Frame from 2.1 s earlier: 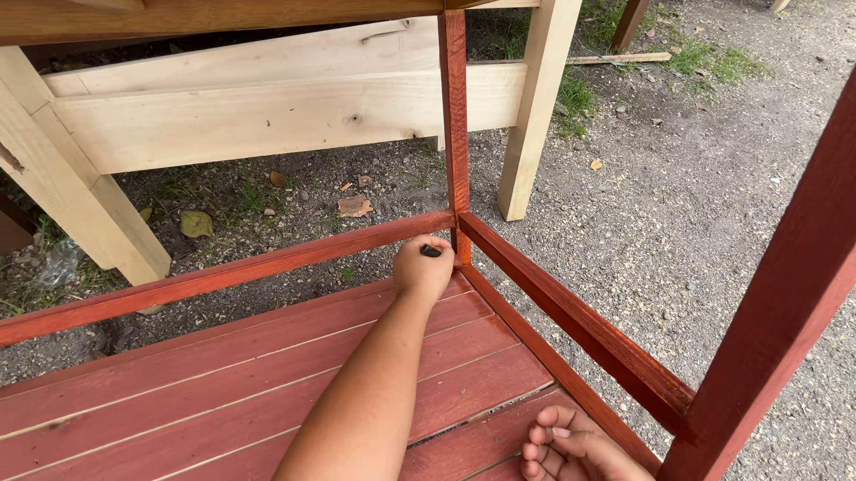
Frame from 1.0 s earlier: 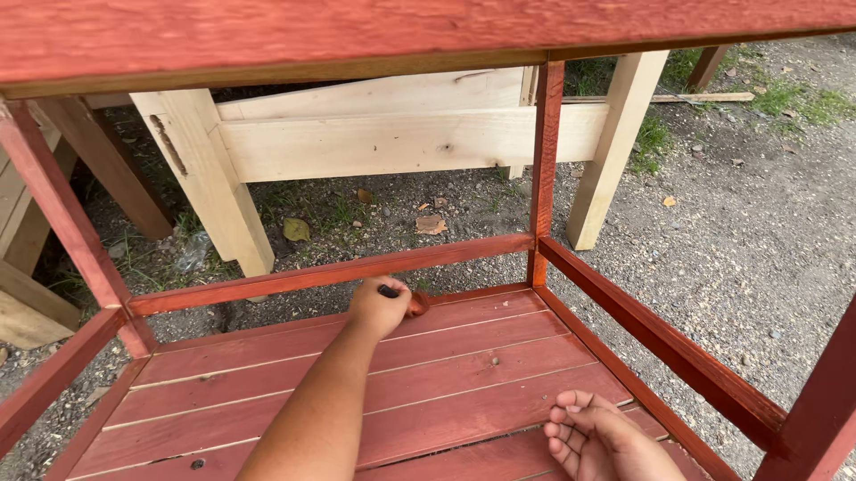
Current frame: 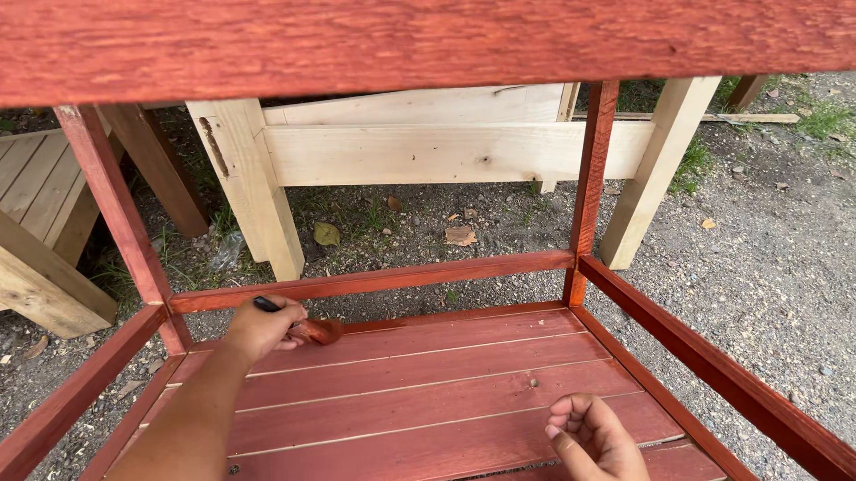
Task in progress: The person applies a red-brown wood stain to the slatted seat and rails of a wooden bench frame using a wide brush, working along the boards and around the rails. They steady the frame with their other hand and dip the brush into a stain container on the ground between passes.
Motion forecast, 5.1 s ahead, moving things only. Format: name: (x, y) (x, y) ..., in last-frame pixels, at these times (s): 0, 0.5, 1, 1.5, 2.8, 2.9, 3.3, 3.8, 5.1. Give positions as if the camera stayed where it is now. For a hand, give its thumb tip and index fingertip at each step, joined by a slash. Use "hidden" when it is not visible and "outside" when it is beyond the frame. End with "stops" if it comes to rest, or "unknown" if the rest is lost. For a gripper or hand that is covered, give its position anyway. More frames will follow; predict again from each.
cloth-wrapped brush with black and yellow handle: (300, 322) (521, 303) (250, 327) (471, 298) (234, 326) (218, 318) (231, 343) (226, 329) (202, 331)
left hand: (305, 309)/(308, 311) (528, 286)/(526, 291) (254, 310)/(257, 313) (473, 281)/(470, 288) (230, 366)/(236, 350) (217, 363)/(222, 344) (217, 369)/(241, 359) (215, 350)/(229, 345) (205, 341)/(215, 336)
right hand: (555, 429)/(555, 408) (527, 437)/(536, 411) (539, 425)/(543, 403) (550, 420)/(553, 396) (580, 411)/(579, 391) (582, 414)/(581, 394) (581, 423)/(579, 402) (570, 429)/(569, 409) (550, 426)/(549, 405)

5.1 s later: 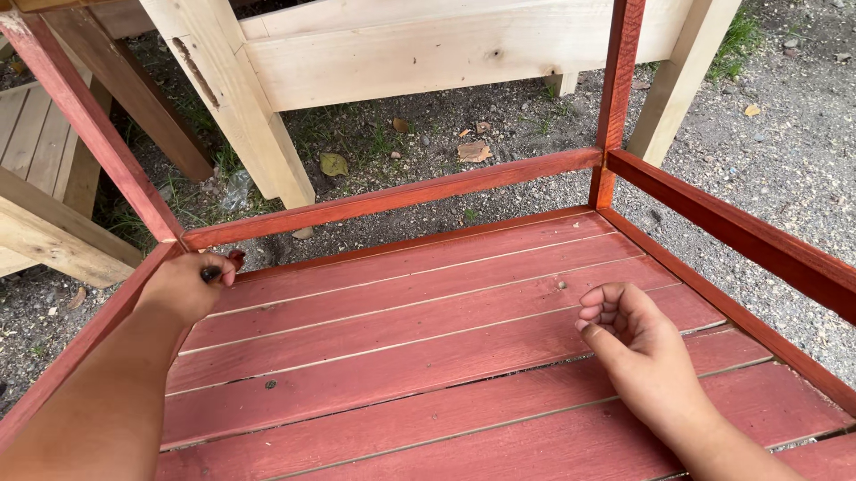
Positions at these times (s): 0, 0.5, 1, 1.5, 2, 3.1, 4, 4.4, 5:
cloth-wrapped brush with black and yellow handle: (221, 269) (270, 255) (341, 251) (338, 252) (449, 227) outside outside (77, 377) (128, 418)
left hand: (225, 278)/(235, 273) (278, 267)/(279, 262) (337, 270)/(343, 266) (333, 269)/(348, 268) (460, 245)/(464, 226) outside outside (65, 365)/(77, 369) (143, 420)/(119, 420)
right hand: (587, 329)/(585, 308) (586, 329)/(585, 306) (585, 329)/(583, 306) (574, 326)/(573, 304) (620, 290)/(616, 275) (641, 315)/(631, 295) (643, 313)/(632, 296) (548, 343)/(536, 328) (480, 376)/(468, 361)

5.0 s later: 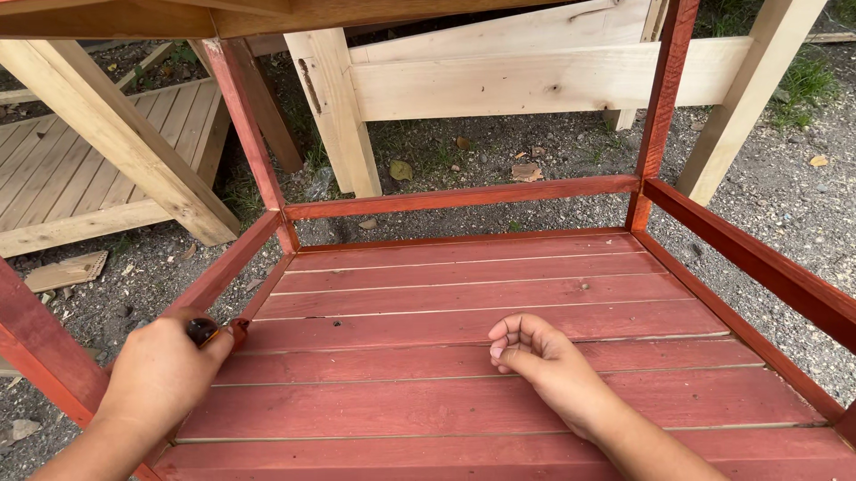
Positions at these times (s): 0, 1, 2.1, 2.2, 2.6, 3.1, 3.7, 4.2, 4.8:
cloth-wrapped brush with black and yellow handle: (218, 333) (283, 240) (201, 357) (195, 368) (213, 342) (171, 343) (206, 337) (189, 268) (272, 270)
left hand: (229, 335)/(211, 334) (303, 245)/(291, 237) (220, 343)/(197, 370) (213, 357)/(187, 379) (214, 355)/(196, 359) (204, 336)/(165, 339) (236, 317)/(204, 325) (216, 262)/(187, 268) (282, 277)/(270, 265)

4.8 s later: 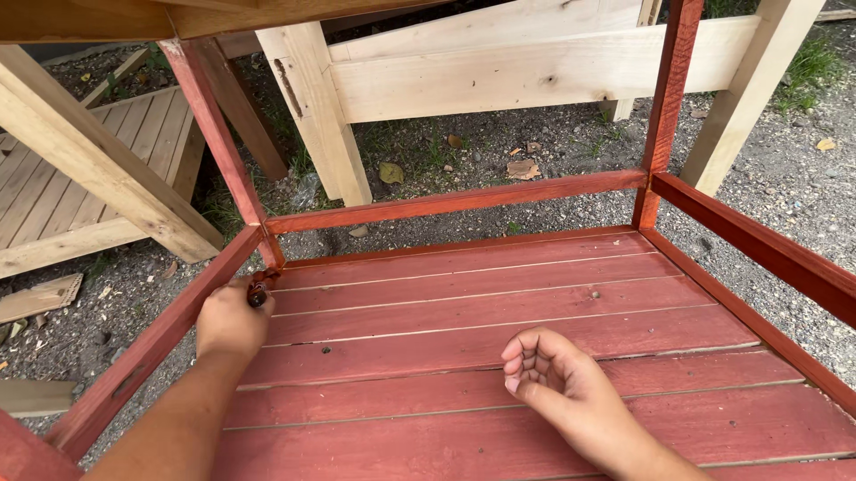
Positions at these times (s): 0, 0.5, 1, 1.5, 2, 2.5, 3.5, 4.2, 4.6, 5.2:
cloth-wrapped brush with black and yellow handle: (259, 290) (275, 284) (258, 286) (262, 268) (267, 275) (269, 277) (218, 307) (242, 263) (85, 446) (119, 397)
left hand: (270, 297)/(257, 284) (294, 287)/(284, 265) (265, 294)/(230, 288) (265, 292)/(258, 287) (263, 289)/(255, 280) (261, 288)/(255, 284) (225, 353)/(216, 338) (258, 302)/(251, 286) outside/(89, 445) (129, 470)/(124, 423)
right hand: (514, 385)/(507, 360) (523, 403)/(516, 372) (526, 398)/(519, 369) (530, 407)/(523, 376) (527, 406)/(520, 375) (521, 400)/(515, 373) (506, 397)/(497, 370) (513, 399)/(507, 370) (497, 410)/(485, 382) (499, 392)/(491, 368)

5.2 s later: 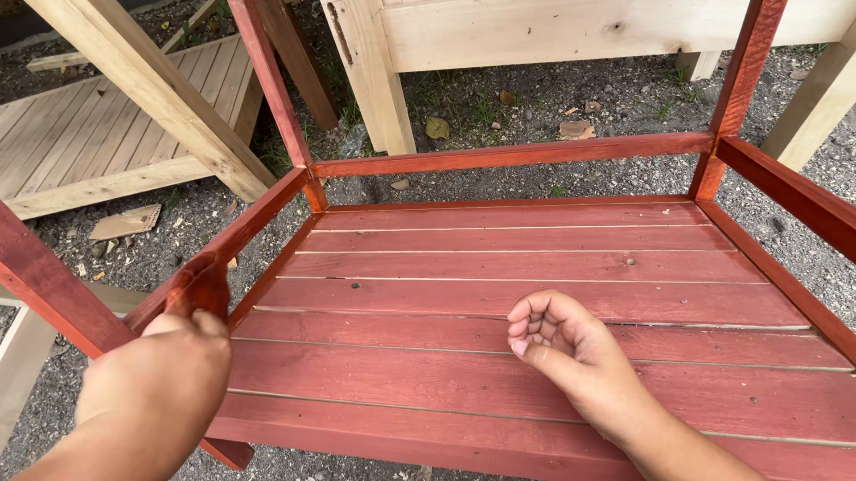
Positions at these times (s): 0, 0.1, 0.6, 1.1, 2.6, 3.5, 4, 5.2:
cloth-wrapped brush with black and yellow handle: (185, 305) (161, 334) (239, 255) (141, 327) (165, 252) (220, 280) (197, 302) (407, 209)
left hand: (191, 365)/(188, 327) (162, 396)/(171, 345) (190, 275)/(209, 231) (84, 389)/(116, 345) (133, 282)/(151, 258) (213, 321)/(218, 312) (182, 340)/(200, 306) (404, 214)/(413, 204)
right hand: (521, 346)/(515, 322) (522, 345)/(515, 323) (523, 351)/(510, 323) (472, 368)/(468, 326) (471, 370)/(462, 332) (466, 378)/(458, 343) (462, 385)/(455, 351) (484, 331)/(483, 321)

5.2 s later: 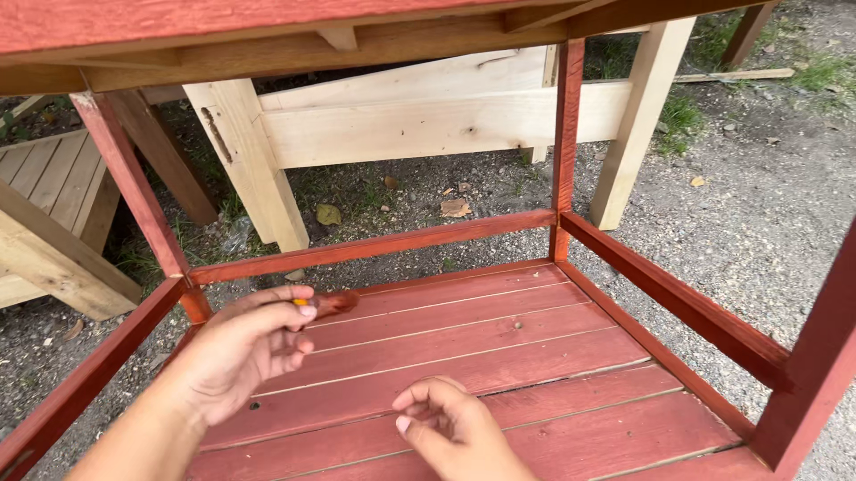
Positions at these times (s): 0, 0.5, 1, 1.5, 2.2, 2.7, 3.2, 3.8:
cloth-wrapped brush with black and yellow handle: (305, 306) (473, 354) (435, 359) outside outside outside (441, 449) outside
left hand: (302, 313)/(311, 298) (505, 375)/(456, 326) (442, 347)/(445, 342) outside unknown
right hand: (401, 420)/(398, 408) (499, 345)/(462, 351) (577, 314)/(574, 331) (622, 288)/(612, 284) (596, 301)/(593, 293) (596, 297)/(590, 288) (585, 294)/(580, 289) (571, 297)/(565, 292)

